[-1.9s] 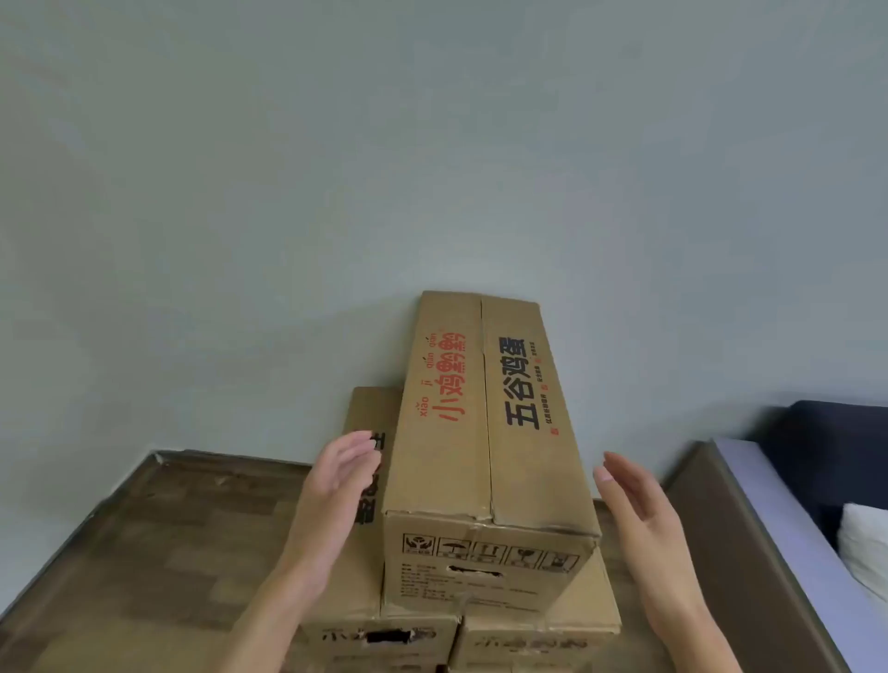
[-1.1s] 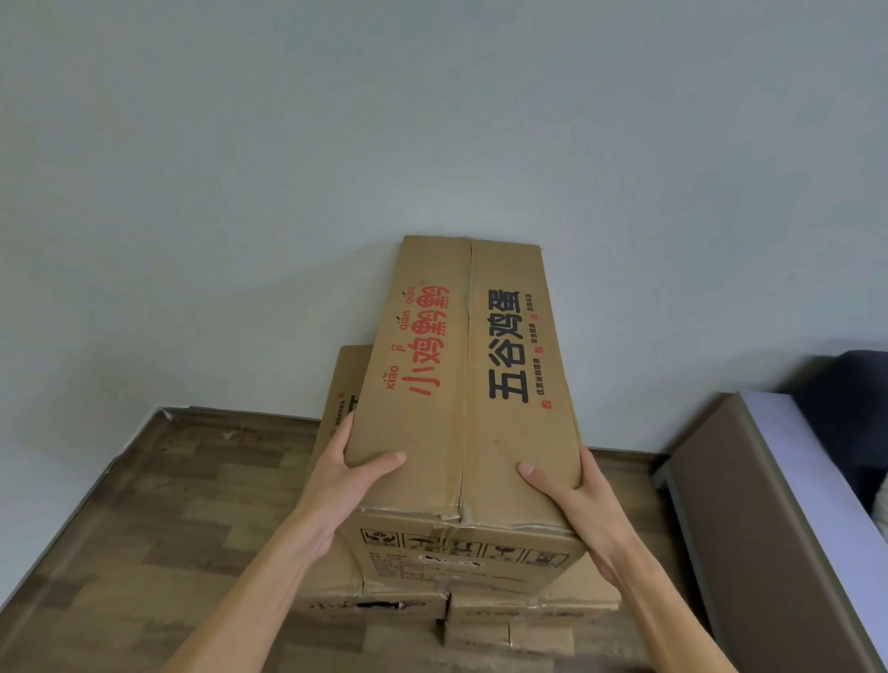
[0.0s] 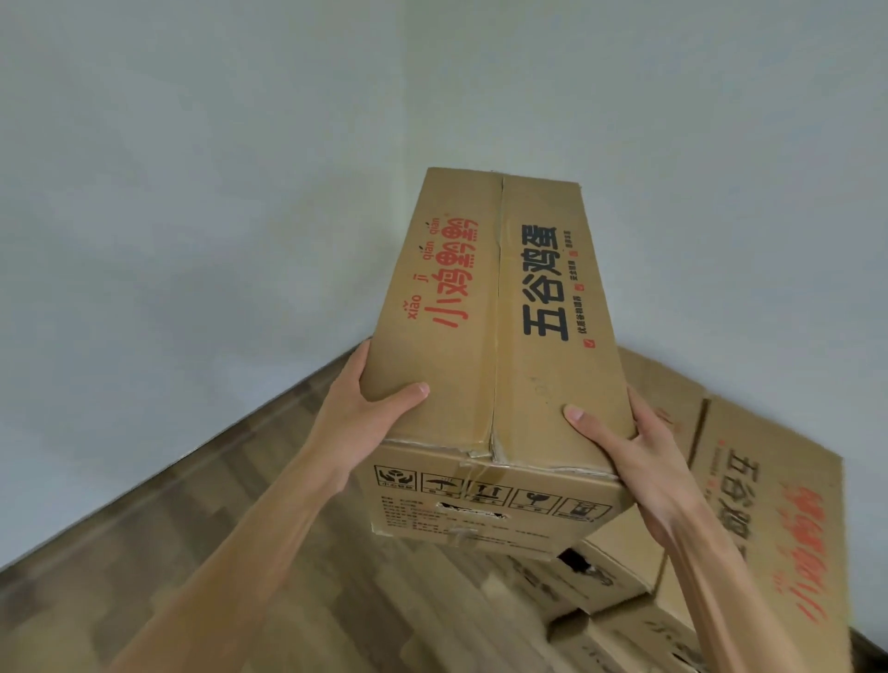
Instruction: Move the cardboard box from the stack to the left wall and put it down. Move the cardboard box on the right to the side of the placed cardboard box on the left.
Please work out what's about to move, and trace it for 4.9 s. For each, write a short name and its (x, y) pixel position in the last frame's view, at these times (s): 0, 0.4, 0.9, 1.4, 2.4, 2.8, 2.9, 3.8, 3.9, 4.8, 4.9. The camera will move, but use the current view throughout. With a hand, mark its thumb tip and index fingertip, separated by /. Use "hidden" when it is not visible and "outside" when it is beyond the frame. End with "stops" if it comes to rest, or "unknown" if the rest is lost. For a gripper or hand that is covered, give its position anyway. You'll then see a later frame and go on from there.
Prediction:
brown printed cardboard box: (497, 333) (236, 365) outside outside (121, 581) (122, 573) (122, 574) (126, 552) stops
left hand: (422, 380)/(382, 336) (107, 451)/(69, 414) outside outside outside (75, 672)/outside (73, 671)/(28, 672) outside outside (423, 467)/(422, 423) (491, 472)/(487, 428)
right hand: (568, 412)/(584, 377) (291, 427)/(320, 378) outside/(51, 455) outside (145, 622)/(170, 575) (153, 614)/(168, 573) (149, 612)/(165, 573) (53, 551)/(92, 495) (61, 528)/(107, 471) (520, 537)/(560, 488) (600, 544)/(635, 500)

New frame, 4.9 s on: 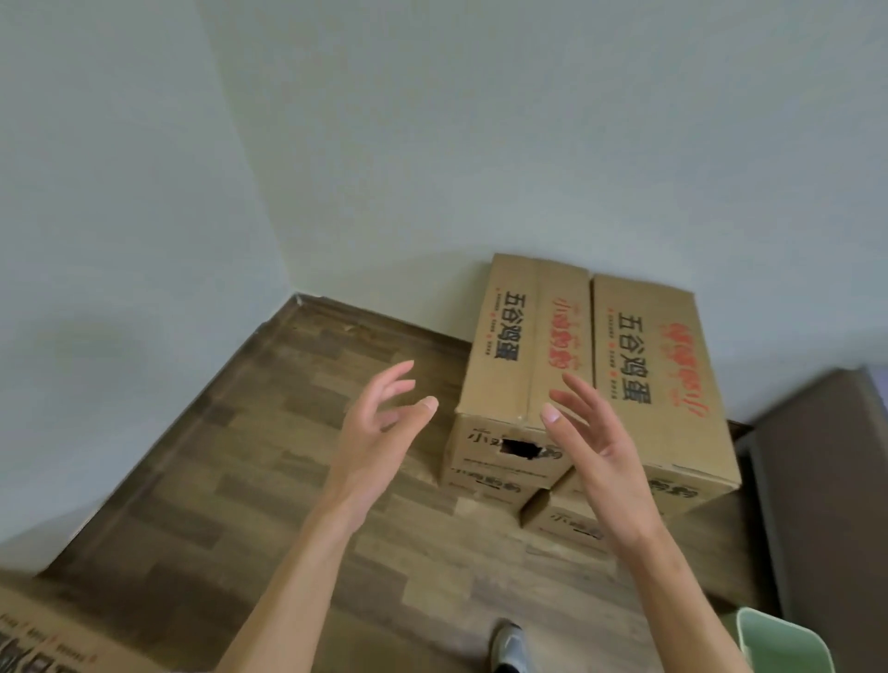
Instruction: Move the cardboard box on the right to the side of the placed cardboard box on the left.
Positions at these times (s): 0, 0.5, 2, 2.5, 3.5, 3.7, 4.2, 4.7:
brown printed cardboard box: (658, 382) (658, 382) (660, 370) (688, 354) (779, 265) (693, 252) (333, 317) (76, 402)
left hand: (434, 394)/(416, 356) (659, 336)/(627, 314) (645, 420)/(593, 407) (668, 400)/(614, 381) (710, 333)/(628, 296) (620, 334)/(547, 296) (261, 431)/(193, 406) (19, 539)/outside
right hand: (550, 415)/(564, 367) (753, 362)/(753, 342) (716, 433)/(710, 443) (744, 420)/(743, 413) outside (827, 316)/(813, 281) (463, 355)/(454, 315) (218, 385)/(210, 359)

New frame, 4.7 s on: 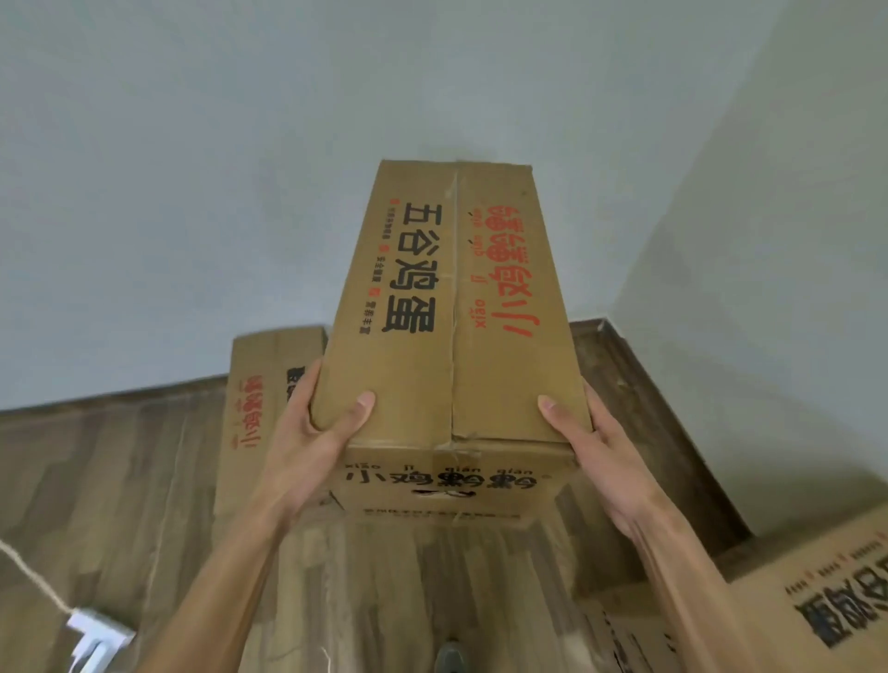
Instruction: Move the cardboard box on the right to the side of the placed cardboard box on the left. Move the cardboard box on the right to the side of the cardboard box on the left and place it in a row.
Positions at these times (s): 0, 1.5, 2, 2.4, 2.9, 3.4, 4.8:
brown printed cardboard box: (455, 326) (390, 401) (385, 407) (371, 414) stops
brown printed cardboard box with torn handle hole: (805, 604) (805, 604) (805, 604) (805, 604) (805, 604) (805, 604) (871, 644)
left hand: (372, 396)/(329, 352) (353, 460)/(328, 447) (353, 467)/(331, 459) (353, 436)/(337, 428) (396, 364)/(379, 354) (543, 410)/(538, 392) (778, 609)/(748, 565)
right hand: (542, 399)/(552, 368) (421, 446)/(430, 428) (416, 446)/(425, 436) (424, 427)/(437, 414) (485, 376)/(492, 356) (665, 456)/(672, 438) outside

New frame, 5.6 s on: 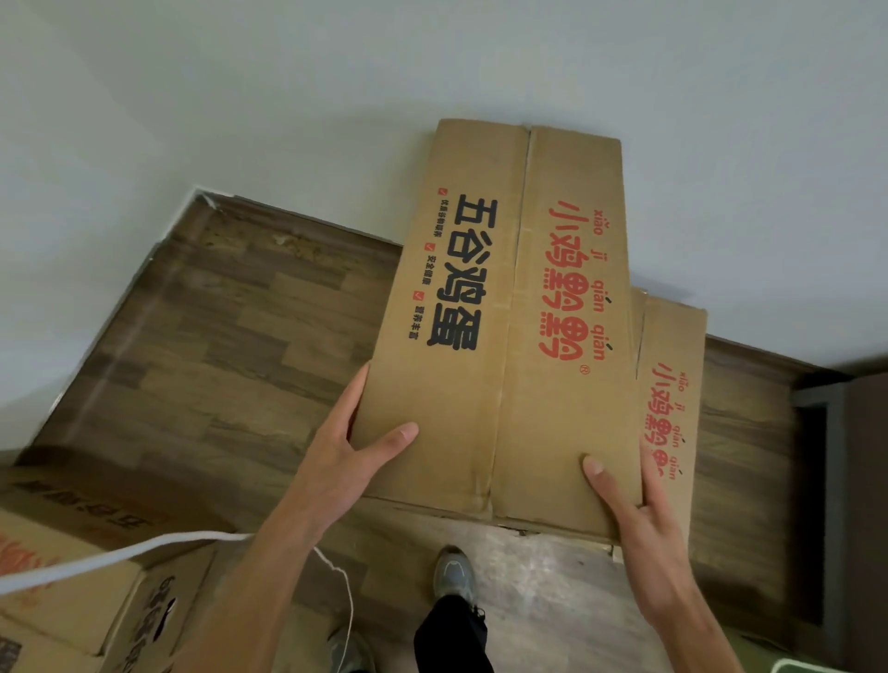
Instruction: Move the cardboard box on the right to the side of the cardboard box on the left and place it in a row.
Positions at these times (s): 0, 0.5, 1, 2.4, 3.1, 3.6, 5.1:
brown printed cardboard box with torn handle hole: (511, 326) (426, 337) outside hidden outside outside (146, 518)
left hand: (413, 422)/(367, 357) (270, 498)/(204, 393) outside unknown
right hand: (595, 466)/(630, 416) (560, 524)/(592, 440) outside unknown

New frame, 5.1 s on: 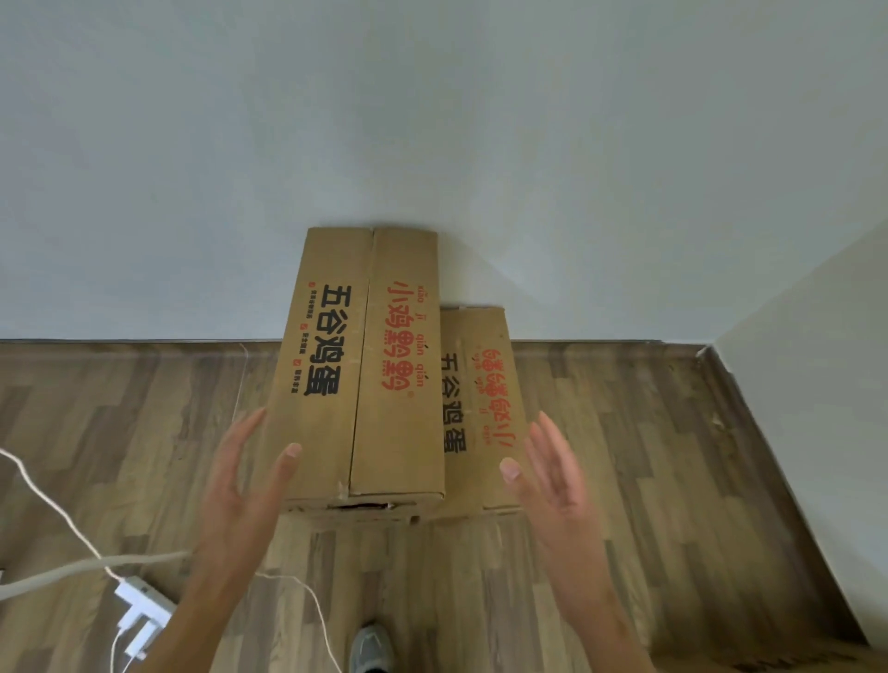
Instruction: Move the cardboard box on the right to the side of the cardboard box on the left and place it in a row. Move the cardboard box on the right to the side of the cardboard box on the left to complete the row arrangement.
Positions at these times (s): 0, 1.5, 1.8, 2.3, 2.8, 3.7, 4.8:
left hand: (298, 449)/(270, 405) outside outside outside outside outside (798, 548)/(697, 437)
right hand: (504, 466)/(542, 408) outside outside outside outside outside outside

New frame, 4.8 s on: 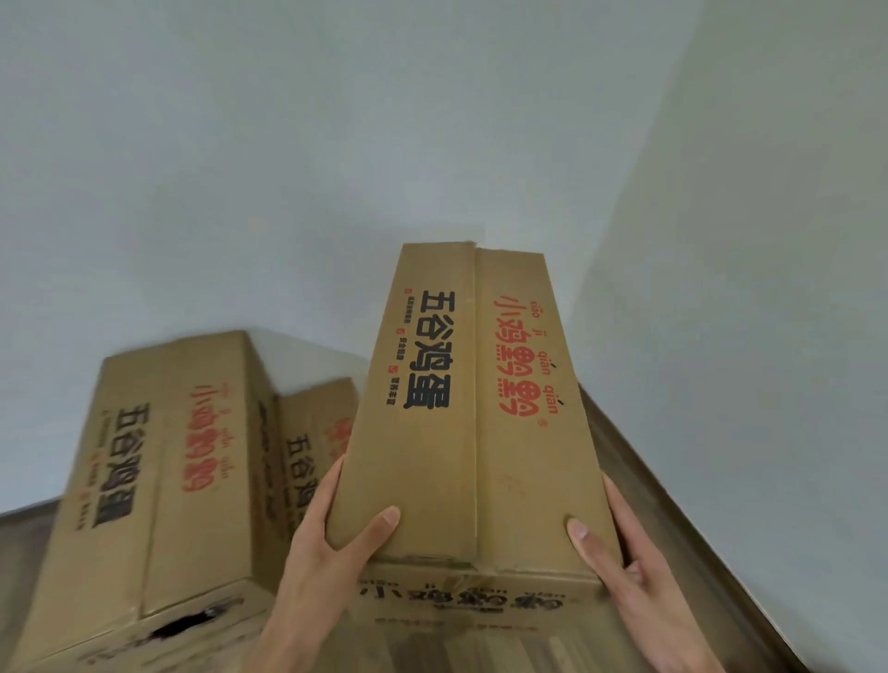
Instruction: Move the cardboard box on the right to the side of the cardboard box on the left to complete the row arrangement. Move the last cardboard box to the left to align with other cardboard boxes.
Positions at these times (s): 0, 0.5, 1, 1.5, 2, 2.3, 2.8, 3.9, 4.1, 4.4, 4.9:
brown printed cardboard box: (476, 416) (345, 395) (333, 396) (327, 407) (348, 437) (348, 437) (348, 437) (348, 437) hidden hidden hidden
left hand: (391, 509)/(347, 448) (291, 476)/(246, 458) (299, 468)/(259, 467) (300, 508)/(256, 494) (282, 488)/(264, 470) (246, 467)/(224, 434) (245, 453)/(228, 395) outside outside outside outside
right hand: (574, 524)/(590, 464) (427, 442)/(433, 406) (403, 444)/(412, 417) (393, 471)/(408, 437) (373, 460)/(404, 429) (361, 455)/(386, 406) (435, 498)/(476, 396) unknown

